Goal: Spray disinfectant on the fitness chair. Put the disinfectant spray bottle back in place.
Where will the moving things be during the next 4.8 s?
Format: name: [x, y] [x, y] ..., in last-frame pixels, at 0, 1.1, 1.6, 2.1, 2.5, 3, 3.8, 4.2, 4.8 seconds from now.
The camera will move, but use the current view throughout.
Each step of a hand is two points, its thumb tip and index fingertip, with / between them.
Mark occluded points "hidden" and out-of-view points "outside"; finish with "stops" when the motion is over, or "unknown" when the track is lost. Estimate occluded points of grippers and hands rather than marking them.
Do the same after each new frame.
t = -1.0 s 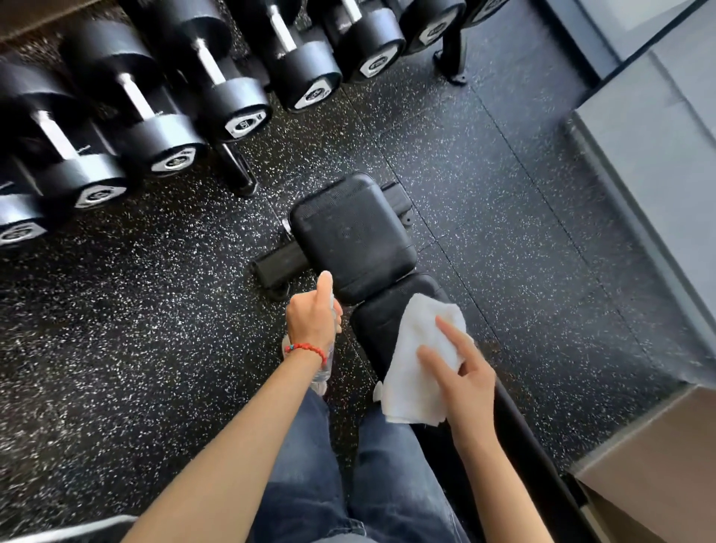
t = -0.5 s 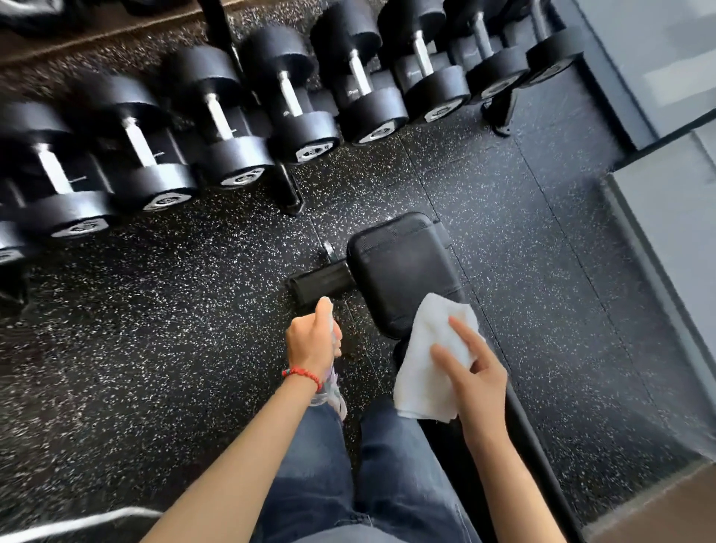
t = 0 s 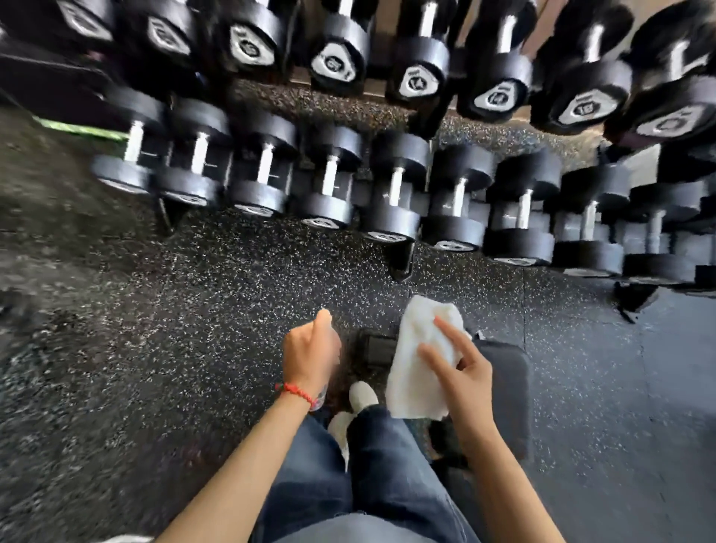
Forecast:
small clear spray bottle: [323, 381] outside outside outside outside outside outside outside outside
white folded cloth: [423, 358] outside outside outside outside outside outside outside outside
left hand: [326, 309]/[339, 348] outside outside outside outside outside outside outside outside
right hand: [419, 345]/[432, 319] outside outside outside outside outside outside outside outside

